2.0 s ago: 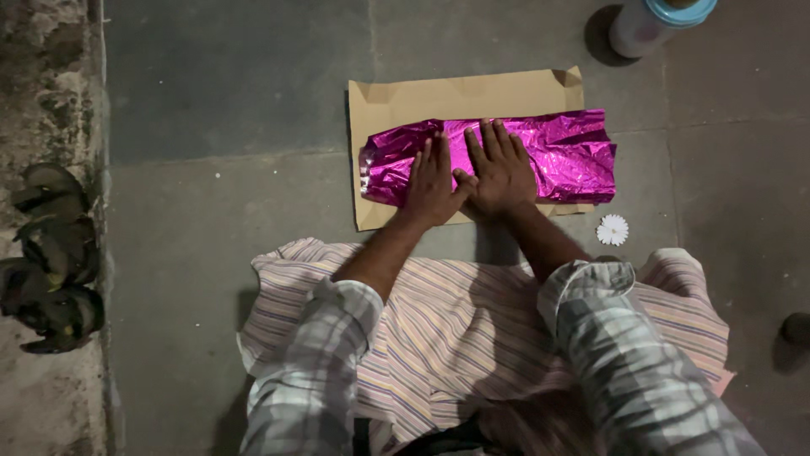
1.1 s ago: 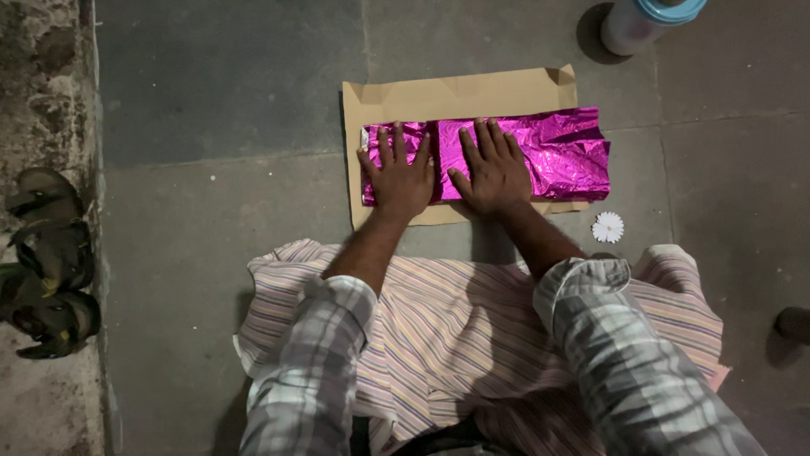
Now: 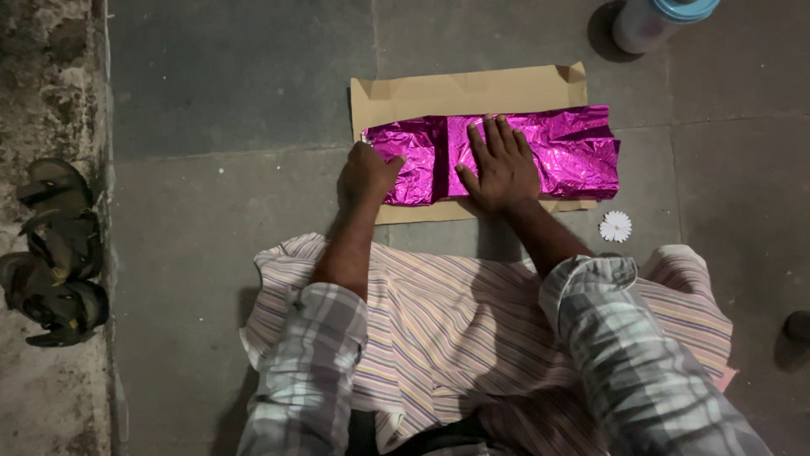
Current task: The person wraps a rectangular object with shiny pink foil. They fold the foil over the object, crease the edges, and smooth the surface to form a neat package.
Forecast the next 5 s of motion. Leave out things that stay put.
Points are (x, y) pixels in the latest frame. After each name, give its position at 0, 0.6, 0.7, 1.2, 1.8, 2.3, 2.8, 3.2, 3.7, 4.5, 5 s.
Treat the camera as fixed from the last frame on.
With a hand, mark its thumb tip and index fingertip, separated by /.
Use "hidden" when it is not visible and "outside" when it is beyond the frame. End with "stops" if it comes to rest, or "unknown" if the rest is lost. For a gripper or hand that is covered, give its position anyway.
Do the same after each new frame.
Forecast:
left hand: (404, 159)/(366, 150) (401, 164)/(376, 150) (403, 165)/(379, 146) (409, 156)/(352, 139) (389, 165)/(352, 147) (415, 160)/(362, 135) (407, 151)/(389, 144) (392, 161)/(372, 152) (436, 184)/(434, 149) (432, 185)/(429, 146) (415, 146)/(406, 120)

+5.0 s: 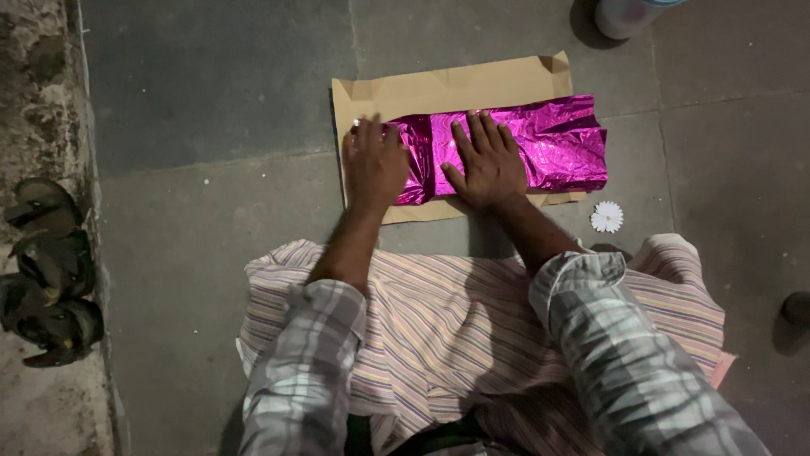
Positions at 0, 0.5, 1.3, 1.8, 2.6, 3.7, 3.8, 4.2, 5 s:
left hand: (402, 146)/(391, 120) (374, 136)/(361, 135) (344, 133)/(339, 139) (354, 146)/(357, 149) (342, 149)/(354, 155) (363, 152)/(349, 169) (364, 151)/(349, 165) (366, 149)/(353, 152) (410, 149)/(402, 127)

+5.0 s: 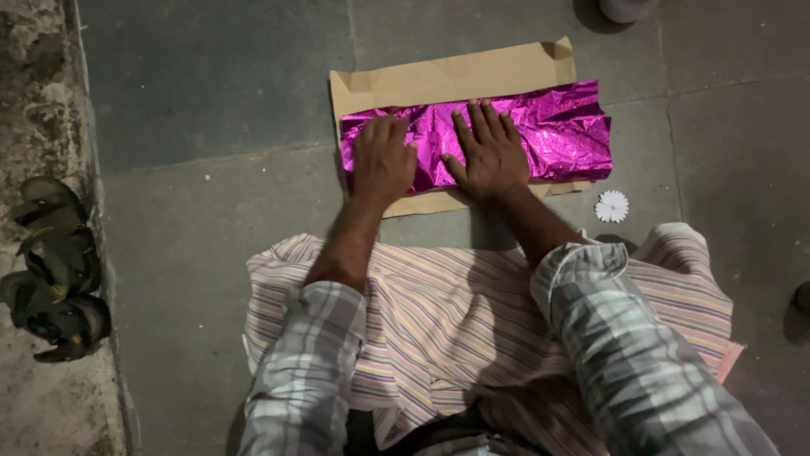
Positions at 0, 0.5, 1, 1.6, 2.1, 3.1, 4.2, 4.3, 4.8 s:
left hand: (410, 145)/(403, 122) (426, 148)/(421, 119) (425, 153)/(420, 117) (423, 153)/(416, 117) (424, 153)/(418, 117) (410, 140)/(401, 113) (383, 154)/(343, 150) (383, 155)/(342, 150) (392, 149)/(355, 137)

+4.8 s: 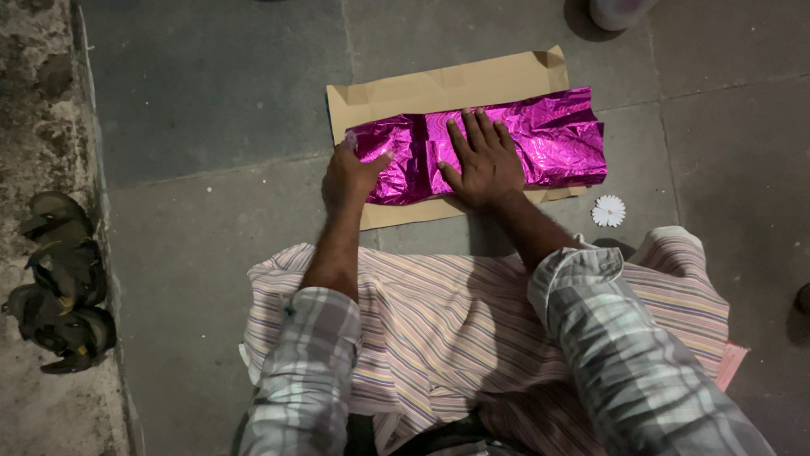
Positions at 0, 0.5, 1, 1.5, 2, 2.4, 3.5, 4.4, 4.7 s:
left hand: (390, 156)/(354, 145) (396, 151)/(357, 128) (426, 200)/(429, 154) (418, 171)/(420, 148) (419, 172)/(413, 139) (416, 166)/(411, 136) (461, 185)/(433, 155) (446, 172)/(418, 144) (440, 171)/(418, 146)
right hand: (441, 163)/(453, 119) (438, 164)/(453, 119) (437, 163)/(453, 119) (436, 167)/(445, 120) (433, 173)/(431, 132) (439, 172)/(430, 134) (431, 176)/(429, 135) (436, 170)/(430, 136) (444, 159)/(439, 123)

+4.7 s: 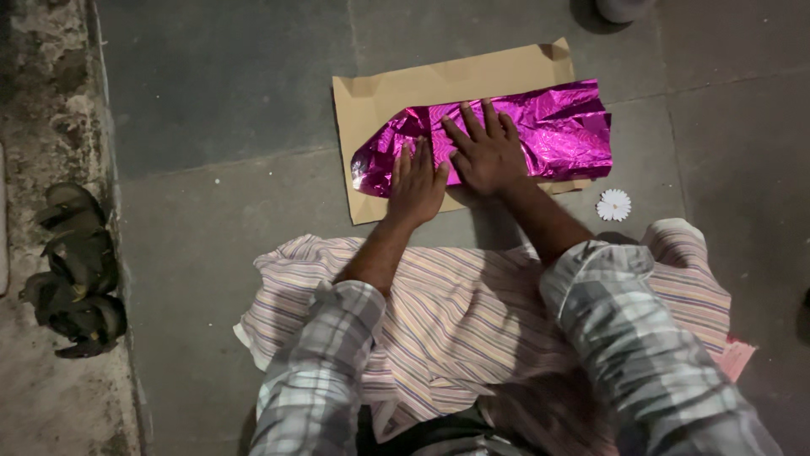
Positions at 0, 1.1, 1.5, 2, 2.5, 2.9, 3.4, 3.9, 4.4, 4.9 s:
left hand: (446, 166)/(425, 141) (448, 170)/(425, 143) (443, 177)/(434, 150) (394, 161)/(364, 152) (405, 153)/(400, 151) (407, 143)/(418, 130) (405, 133)/(415, 119) (383, 134)/(393, 122) (399, 134)/(408, 119) (404, 131)/(412, 118)
right hand: (451, 154)/(446, 117) (440, 143)/(426, 128) (430, 166)/(430, 147) (424, 175)/(434, 153) (422, 175)/(432, 153) (422, 175)/(429, 151) (421, 171)/(424, 121) (440, 169)/(429, 146) (431, 163)/(426, 143) (429, 158)/(436, 123)

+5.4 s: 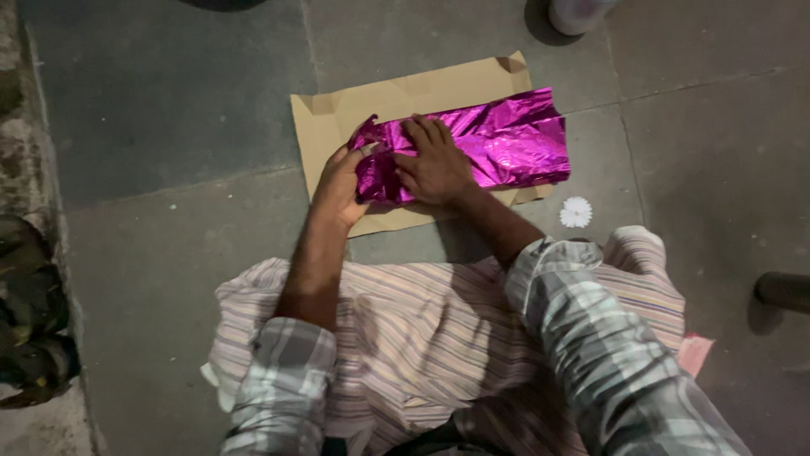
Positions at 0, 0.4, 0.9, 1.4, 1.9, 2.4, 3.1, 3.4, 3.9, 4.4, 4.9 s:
shiny pink foil wrapping: (463, 147) (465, 149) (480, 146) (471, 153) (468, 158) (470, 158) (476, 158) (476, 161) (473, 156) (485, 163) (494, 152)
left hand: (365, 148)/(374, 136) (373, 149)/(381, 136) (424, 155)/(409, 151) (458, 184)/(419, 155) (459, 195)/(421, 160) (460, 193)/(423, 154) (456, 186)/(430, 156) (454, 188)/(431, 158) (467, 195)/(433, 166) (465, 194)/(452, 162) (450, 226)/(437, 225)
right hand: (397, 175)/(394, 156) (401, 163)/(401, 125) (421, 147)/(421, 132) (421, 119)/(414, 119) (394, 131)/(404, 127) (412, 111)/(416, 109) (385, 136)/(386, 130) (379, 128)/(385, 118) (422, 102)/(426, 83) (407, 177)/(418, 136) (416, 179)/(424, 135)

